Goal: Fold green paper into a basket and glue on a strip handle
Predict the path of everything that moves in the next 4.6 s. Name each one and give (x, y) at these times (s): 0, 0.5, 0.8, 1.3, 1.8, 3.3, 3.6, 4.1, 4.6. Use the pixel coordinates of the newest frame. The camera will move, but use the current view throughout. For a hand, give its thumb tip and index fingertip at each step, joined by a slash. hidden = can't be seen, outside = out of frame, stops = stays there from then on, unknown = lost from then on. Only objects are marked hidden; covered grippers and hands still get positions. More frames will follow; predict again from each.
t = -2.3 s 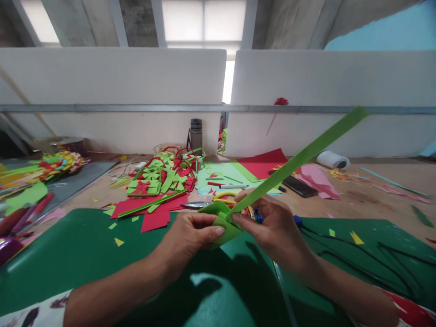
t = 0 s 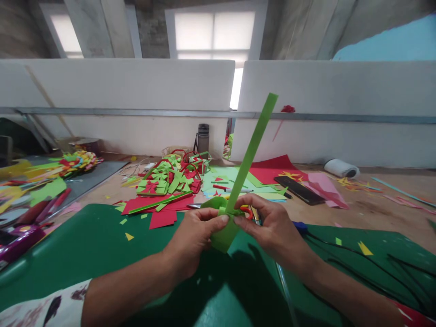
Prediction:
folded green paper basket: (223, 227) (223, 219) (221, 224) (223, 235) (227, 243) (229, 246) (227, 245) (225, 244) (225, 248)
long green paper strip: (251, 152) (262, 148) (253, 145) (242, 155) (258, 158) (245, 164) (267, 153) (326, 219) (254, 271)
left hand: (234, 219)/(231, 220) (230, 211)/(231, 218) (230, 210)/(230, 220) (235, 220)/(236, 215) (236, 226)/(238, 227) (238, 225)/(240, 233) (237, 221)/(238, 231) (235, 218)/(236, 230) (228, 214)/(231, 228)
right hand: (235, 215)/(232, 211) (239, 210)/(241, 202) (237, 214)/(239, 216) (236, 215)/(233, 205) (235, 209)/(231, 220) (233, 212)/(224, 205) (233, 211)/(225, 216) (237, 217)/(228, 217) (241, 219)/(229, 219)

